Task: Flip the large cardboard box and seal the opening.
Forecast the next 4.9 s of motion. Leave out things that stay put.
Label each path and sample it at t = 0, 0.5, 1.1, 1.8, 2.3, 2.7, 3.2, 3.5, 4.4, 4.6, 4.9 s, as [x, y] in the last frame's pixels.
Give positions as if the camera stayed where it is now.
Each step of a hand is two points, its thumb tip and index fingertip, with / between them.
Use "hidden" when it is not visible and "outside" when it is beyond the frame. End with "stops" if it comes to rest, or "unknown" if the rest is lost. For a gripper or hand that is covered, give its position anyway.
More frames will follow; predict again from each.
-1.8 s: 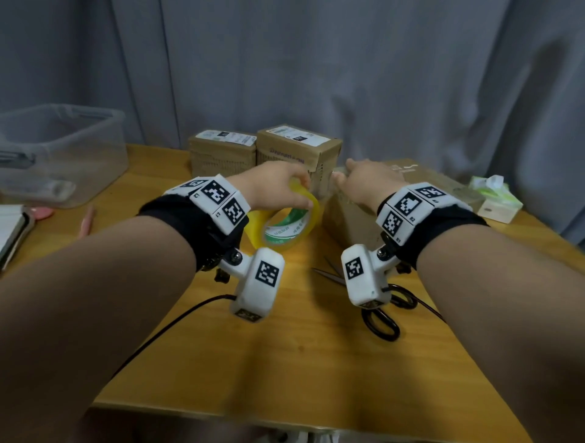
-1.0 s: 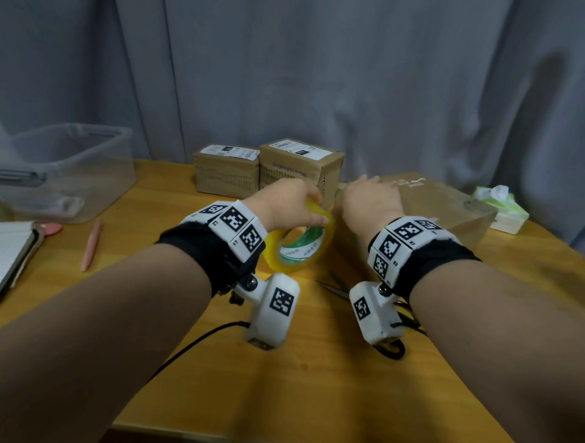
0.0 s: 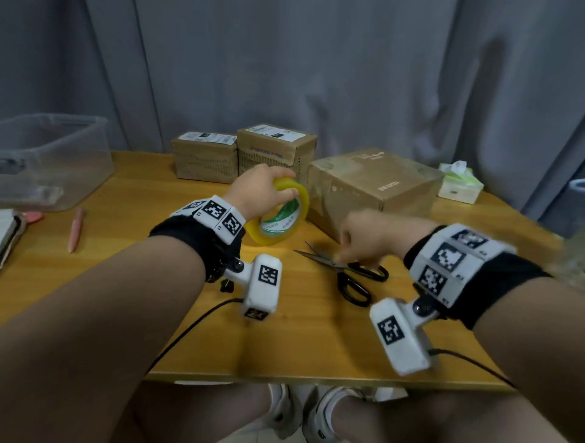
yellow packing tape roll: [278, 214] [280, 217] [280, 217] [278, 209] [281, 213] [268, 216] [251, 228] [253, 226] [261, 230] [255, 212] [219, 207]
black-handled scissors: [344, 270] [362, 256] [354, 231] [344, 216] [349, 222] [338, 244] [329, 248] stops
left hand: [299, 190]/[294, 173] [305, 198]/[299, 179] [303, 197]/[300, 179] [304, 190]/[295, 190] [303, 193]/[291, 191] [290, 188]/[286, 195] [278, 187]/[279, 189] [283, 191]/[276, 179] [289, 182]/[282, 190] [278, 173]/[268, 179] [276, 200]/[265, 191]
right hand: [333, 259]/[349, 255] [358, 252]/[368, 258] [327, 206]/[338, 241] [316, 204]/[331, 223] [321, 217]/[337, 234] [327, 257]/[339, 253] [270, 197]/[283, 205] [280, 174]/[288, 186] [286, 186]/[293, 194] [319, 154]/[322, 173] [324, 173]/[346, 161]

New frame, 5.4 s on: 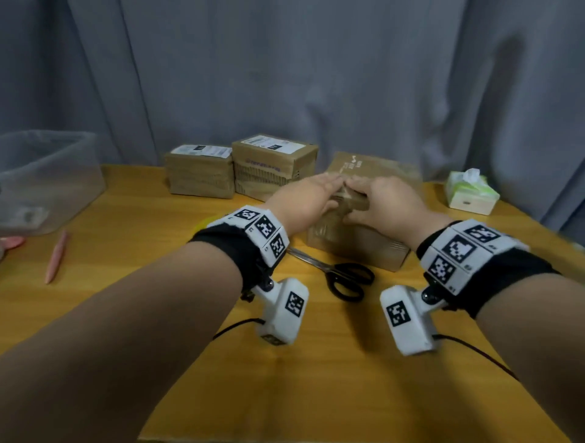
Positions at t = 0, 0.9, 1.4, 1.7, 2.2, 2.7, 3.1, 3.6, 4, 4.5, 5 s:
large cardboard box: [366, 210] [372, 218] [376, 212] [379, 214] [380, 215] [379, 216] [380, 217] [372, 221] [374, 195] [372, 211] [379, 216]
left hand: [337, 201]/[345, 173] [343, 180]/[327, 170] [361, 183]/[343, 196] [375, 193]/[364, 197] [351, 199]/[355, 188] [375, 200]/[361, 178] [357, 206]/[347, 212] [350, 188]/[328, 174] [331, 176]/[318, 161] [321, 157]/[313, 158] [318, 157]/[342, 162]
right hand: [344, 218]/[343, 180] [363, 182]/[343, 181] [381, 183]/[394, 179] [404, 174]/[400, 200] [382, 192]/[369, 177] [378, 192]/[367, 178] [372, 190]/[370, 179] [398, 184]/[400, 169] [414, 184]/[435, 175] [430, 171]/[432, 182] [432, 167]/[439, 161]

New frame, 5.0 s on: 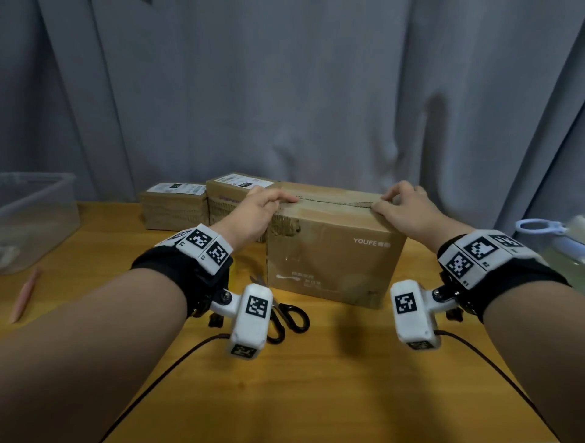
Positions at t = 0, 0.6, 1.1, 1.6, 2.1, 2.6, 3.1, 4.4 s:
yellow packing tape roll: [232, 271] [232, 271] [232, 271] [232, 271] [207, 279] [220, 277] [199, 179] [312, 150]
large cardboard box: [334, 245] [355, 234] [316, 236] [317, 236] [315, 233] [318, 234] [309, 234] [310, 231]
left hand: [277, 196]/[299, 199] [318, 206]/[309, 206] [298, 195]/[296, 195] [288, 193]/[281, 189] [247, 253]/[236, 237] [241, 247]/[233, 250] [193, 139]/[194, 143] [238, 186]/[241, 190]
right hand: [373, 202]/[381, 197] [381, 193]/[400, 194] [345, 222]/[331, 212] [305, 226]/[304, 205] [263, 222]/[282, 198] [264, 223]/[285, 199] [254, 169]/[270, 164] [283, 122]/[305, 138]

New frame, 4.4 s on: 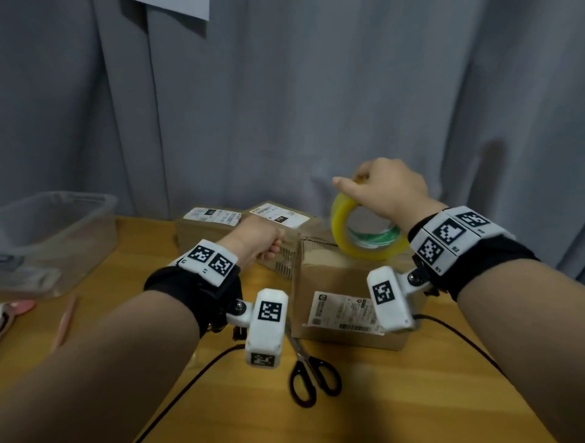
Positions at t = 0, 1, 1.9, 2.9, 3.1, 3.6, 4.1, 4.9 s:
yellow packing tape roll: [370, 223] [343, 221] [353, 223] [409, 227] [409, 230] [404, 226] [400, 234] [405, 234]
left hand: [279, 233]/[283, 240] [284, 267]/[287, 276] [306, 233]/[302, 251] [331, 252]/[321, 221] [336, 253]/[324, 244] [337, 279]/[321, 231] [348, 285]/[331, 234] [345, 287]/[324, 230]
right hand: [335, 177]/[354, 192] [328, 202]/[337, 172] [359, 202]/[355, 178] [413, 195]/[378, 180] [409, 195]/[377, 178] [407, 197]/[384, 173] [406, 204]/[382, 176] [410, 201]/[375, 180]

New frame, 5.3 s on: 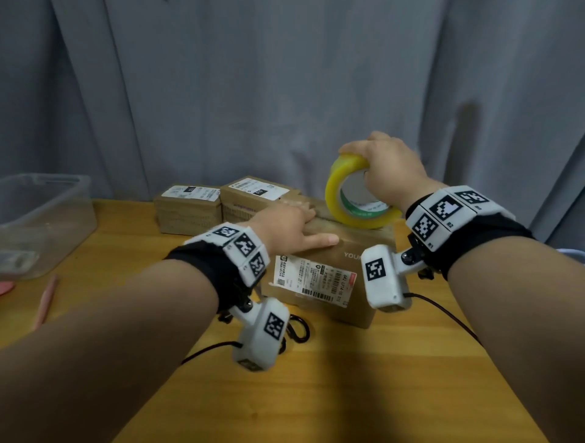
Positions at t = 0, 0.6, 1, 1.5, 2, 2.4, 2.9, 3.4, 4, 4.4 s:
yellow packing tape roll: [364, 192] [363, 189] [397, 194] [393, 207] [392, 204] [395, 198] [442, 249] [424, 263] [454, 282] [411, 280]
large cardboard box: [324, 263] [325, 263] [324, 260] [326, 262] [325, 263] [324, 258] [330, 259] [326, 257] [341, 247] [336, 247]
left hand: [335, 239]/[316, 213] [337, 251]/[316, 211] [328, 246]/[316, 209] [339, 253]/[326, 210] [354, 258]/[343, 212] [357, 258]/[345, 211] [366, 270]/[363, 215] [330, 252]/[310, 202] [388, 258]/[383, 223] [364, 241]/[371, 217]
right hand: [374, 162]/[341, 144] [371, 166]/[344, 140] [397, 162]/[358, 160] [382, 171]/[357, 177] [384, 170]/[355, 173] [400, 168]/[358, 165] [417, 215]/[385, 215] [425, 232]/[380, 229] [450, 248]/[398, 236] [407, 257]/[388, 208]

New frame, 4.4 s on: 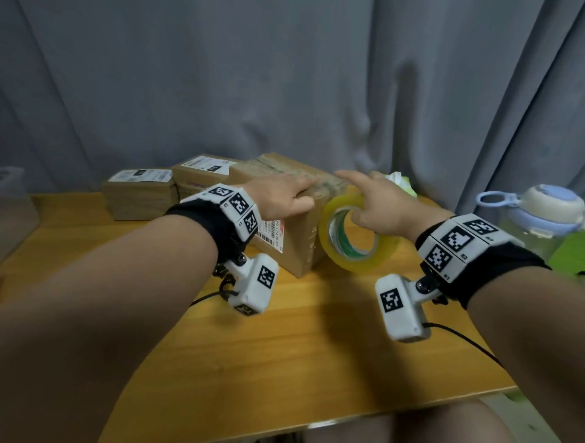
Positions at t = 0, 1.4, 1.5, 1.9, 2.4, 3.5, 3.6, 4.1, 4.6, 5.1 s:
yellow packing tape roll: [358, 234] [368, 246] [372, 238] [370, 224] [363, 121] [247, 124] [245, 122] [249, 119] [272, 123] [270, 125]
large cardboard box: [288, 212] [298, 218] [299, 218] [294, 214] [314, 186] [233, 205] [231, 206] [231, 206] [239, 205] [239, 205]
left hand: [312, 202]/[319, 180] [317, 226]/[340, 169] [327, 217]/[346, 166] [343, 213]/[354, 162] [327, 159]/[293, 110] [205, 191]/[193, 143] [203, 191]/[191, 140] [219, 192]/[206, 148] [247, 198]/[235, 151] [252, 193]/[232, 151]
right hand: [353, 213]/[334, 169] [356, 238]/[347, 186] [359, 232]/[348, 183] [375, 211]/[349, 173] [373, 115]/[361, 85] [234, 98]/[206, 101] [213, 100]/[193, 110] [228, 87]/[209, 94] [265, 98]/[233, 95] [260, 97]/[231, 87]

